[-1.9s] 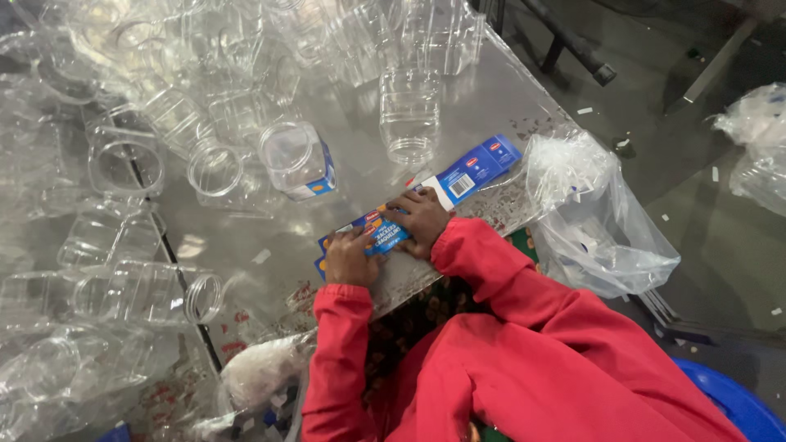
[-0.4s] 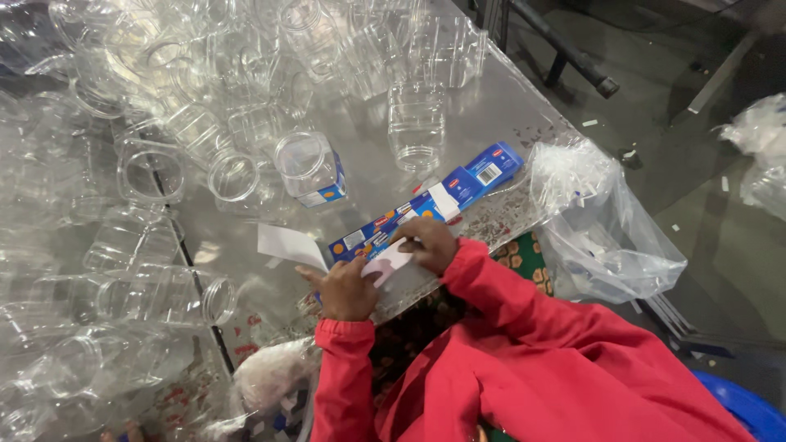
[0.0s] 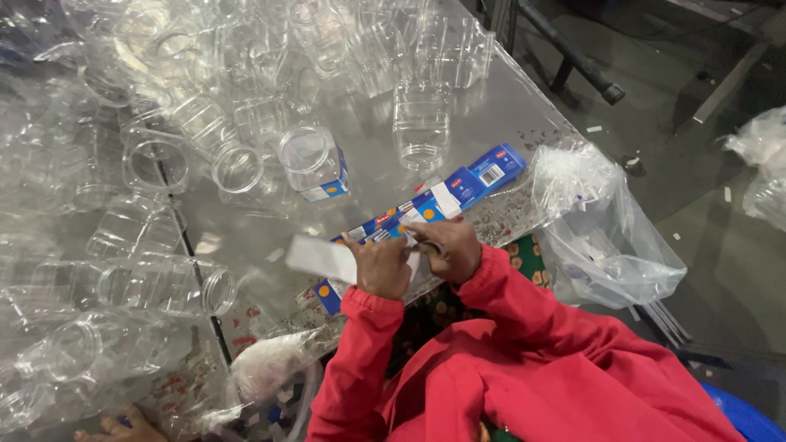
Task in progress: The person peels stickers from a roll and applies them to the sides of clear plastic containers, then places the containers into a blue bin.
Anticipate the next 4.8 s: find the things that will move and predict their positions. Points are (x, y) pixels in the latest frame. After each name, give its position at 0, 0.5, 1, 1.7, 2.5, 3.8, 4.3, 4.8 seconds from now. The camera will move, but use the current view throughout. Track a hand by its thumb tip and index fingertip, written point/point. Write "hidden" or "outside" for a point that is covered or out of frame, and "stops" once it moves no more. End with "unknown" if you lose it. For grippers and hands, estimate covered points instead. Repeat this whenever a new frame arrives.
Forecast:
blue cracker label: (356, 264) (396, 289) (427, 295) (379, 274) (447, 295) (484, 301) (484, 283) (495, 269)
left hand: (405, 252)/(402, 255) (407, 264)/(407, 254) (442, 259)/(445, 256) (286, 277)/(293, 261) (466, 292)/(452, 278) (484, 271)/(490, 265) (485, 269)/(485, 252) (468, 153)/(459, 138)
right hand: (418, 247)/(409, 225) (444, 237)/(427, 219) (475, 246)/(460, 219) (471, 271)/(463, 258) (475, 278)/(466, 262) (511, 272)/(498, 240) (552, 235)/(540, 223) (498, 248)/(493, 237)

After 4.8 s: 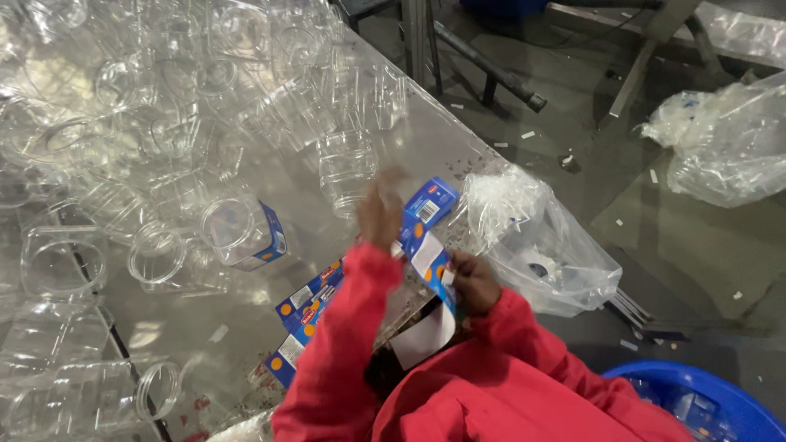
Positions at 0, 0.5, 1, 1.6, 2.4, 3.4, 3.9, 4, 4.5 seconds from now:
clear plastic jar: (346, 172) (355, 228) (340, 287) (341, 275) (341, 278) (283, 268) (289, 270) (292, 269) (311, 285)
blue cracker label: (445, 301) (464, 266) (385, 284) (362, 257) (346, 260) (293, 259) (296, 264) (300, 263) (321, 278)
left hand: (399, 192)/(388, 178) (347, 251)/(323, 203) (346, 312)/(331, 293) (297, 268)/(301, 272) (300, 269)/(304, 279) (282, 300)/(269, 305) (305, 293)/(288, 299) (311, 294)/(296, 298) (330, 299)/(311, 308)
right hand: (445, 279)/(438, 268) (462, 244)/(453, 230) (373, 268)/(372, 260) (369, 254)/(346, 225) (377, 242)/(352, 228) (316, 289)/(329, 226) (324, 273)/(326, 264) (325, 270)/(326, 260) (328, 253)/(331, 221)

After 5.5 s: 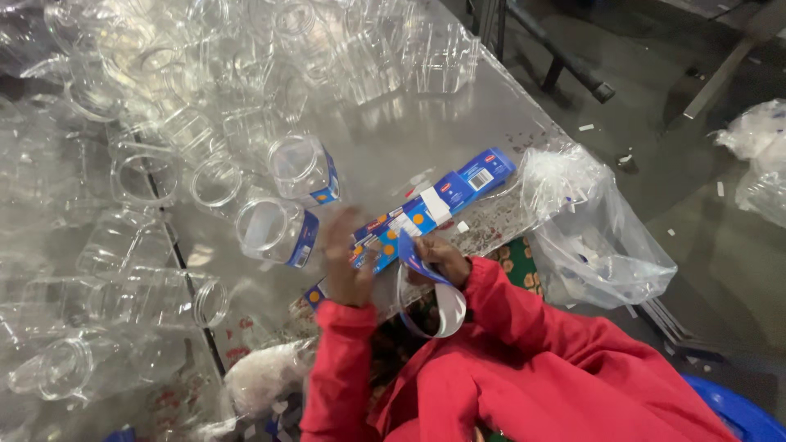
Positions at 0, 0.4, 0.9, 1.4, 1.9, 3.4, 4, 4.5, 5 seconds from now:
blue cracker label: (432, 285) (427, 295) (429, 316) (412, 320) (426, 326) (397, 329) (492, 304) (465, 284) (491, 291)
left hand: (373, 245)/(356, 220) (408, 264)/(396, 263) (426, 281)/(425, 278) (412, 292)/(410, 290) (422, 302)/(425, 290) (471, 276)/(465, 268) (491, 284)/(491, 277) (470, 268)/(475, 263) (374, 205)/(382, 174)
right hand: (424, 255)/(414, 265) (421, 252)/(407, 237) (431, 279)/(418, 264) (448, 264)/(432, 243) (437, 296)/(419, 277) (479, 271)/(480, 263) (506, 268)/(506, 262) (537, 240)/(522, 219) (518, 248)/(513, 246)

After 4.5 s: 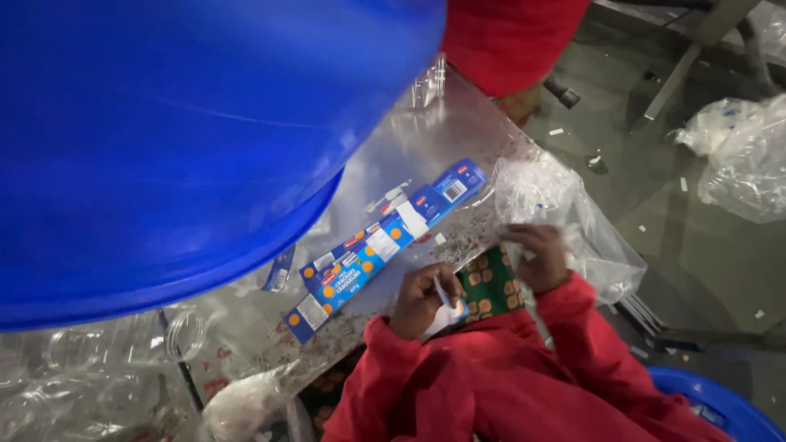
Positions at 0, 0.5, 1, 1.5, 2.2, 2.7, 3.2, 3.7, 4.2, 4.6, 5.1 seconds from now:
clear plastic jar: hidden hidden hidden hidden (288, 254) (362, 239) (392, 267) (399, 253) (395, 247) stops
blue cracker label: (445, 309) (472, 312) (472, 306) (476, 303) (478, 311) (432, 268) (425, 251) (418, 233) (404, 228) stops
left hand: (449, 293)/(454, 288) (348, 231)/(355, 200) (218, 263)/(145, 266) (135, 263)/(49, 304) (233, 223)/(204, 207) (323, 213)/(325, 206) (374, 261)/(368, 231) (351, 235)/(357, 237) (353, 226)/(354, 228) stops
right hand: (517, 260)/(501, 239) (498, 269)/(493, 266) (491, 262)/(485, 262) (497, 255)/(487, 253) (493, 264)/(483, 261) (417, 237)/(412, 231) (411, 231)/(413, 232) (426, 231)/(410, 195) (425, 222)/(409, 196) stops

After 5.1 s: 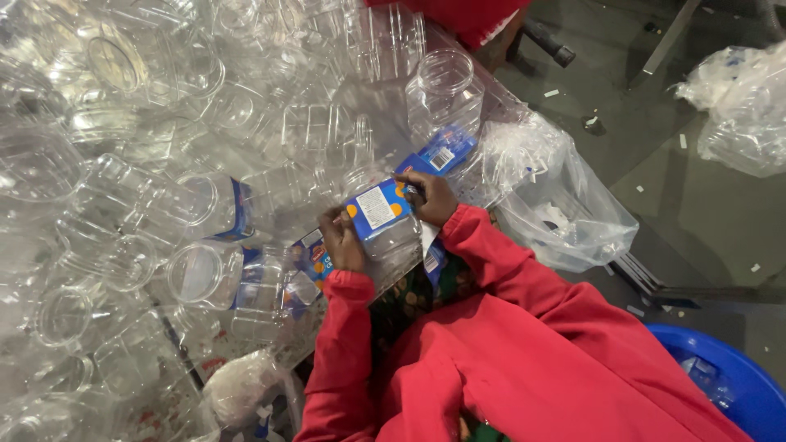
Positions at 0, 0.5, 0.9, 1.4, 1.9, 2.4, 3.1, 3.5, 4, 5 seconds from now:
clear plastic jar with blue label: (215, 206) (215, 206) (215, 206) (215, 206) (215, 206) (166, 239) (181, 324) (481, 320) hidden hidden
clear plastic jar: (214, 275) (214, 275) (214, 275) (214, 275) (214, 275) (182, 320) (262, 355) (365, 218) hidden hidden
clear plastic jar: (382, 225) (389, 220) (368, 201) (375, 213) (356, 279) (238, 438) (139, 424) hidden hidden hidden
blue cracker label: (248, 279) (248, 279) (248, 279) (248, 279) (248, 279) (258, 307) (277, 363) (337, 236) hidden hidden
blue cracker label: (386, 205) (370, 205) (372, 197) (385, 208) (383, 291) (262, 439) (196, 416) hidden hidden hidden
blue cracker label: (345, 260) (345, 260) (345, 260) (345, 260) (345, 260) (345, 260) (345, 260) (345, 260) (345, 260) (330, 285)
left hand: (343, 212)/(338, 207) (368, 245)/(359, 216) (375, 240)/(355, 246) (384, 248)/(372, 256) (359, 294)/(337, 307) (215, 415)/outside (151, 427)/(141, 429) (303, 336)/(266, 303) (287, 331)/(261, 278) (321, 302)/(306, 273)
right hand: (414, 194)/(397, 175) (386, 244)/(378, 189) (390, 243)/(431, 168) (394, 215)/(403, 206) (360, 225)/(354, 209) (168, 312)/(144, 272) (166, 260)/(59, 330) (473, 230)/(428, 219) (732, 283)/(727, 248) (375, 283)/(347, 246)

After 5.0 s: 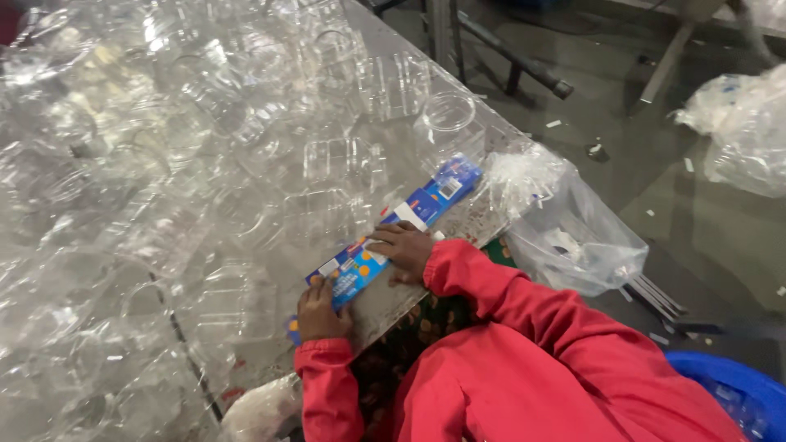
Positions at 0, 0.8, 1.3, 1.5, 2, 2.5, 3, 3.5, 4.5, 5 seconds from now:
blue cracker label: (360, 270) (346, 311) (334, 325) (336, 326) (369, 289) (394, 314) (420, 312) (360, 329) (359, 344) (422, 322)
left hand: (346, 306)/(332, 278) (351, 314)/(338, 292) (401, 290)/(396, 273) (392, 286)/(396, 277) (371, 271)/(371, 264) (291, 354)/(297, 319) (412, 321)/(408, 307) (412, 305)/(408, 292) (423, 299)/(422, 298) (420, 304)/(422, 303)
right hand: (396, 284)/(370, 249) (375, 295)/(369, 292) (406, 276)/(402, 266) (410, 277)/(394, 264) (427, 251)/(414, 245) (442, 286)/(443, 279) (437, 300)/(431, 289) (414, 294)/(418, 287) (432, 296)/(433, 295) (429, 297)/(427, 294)

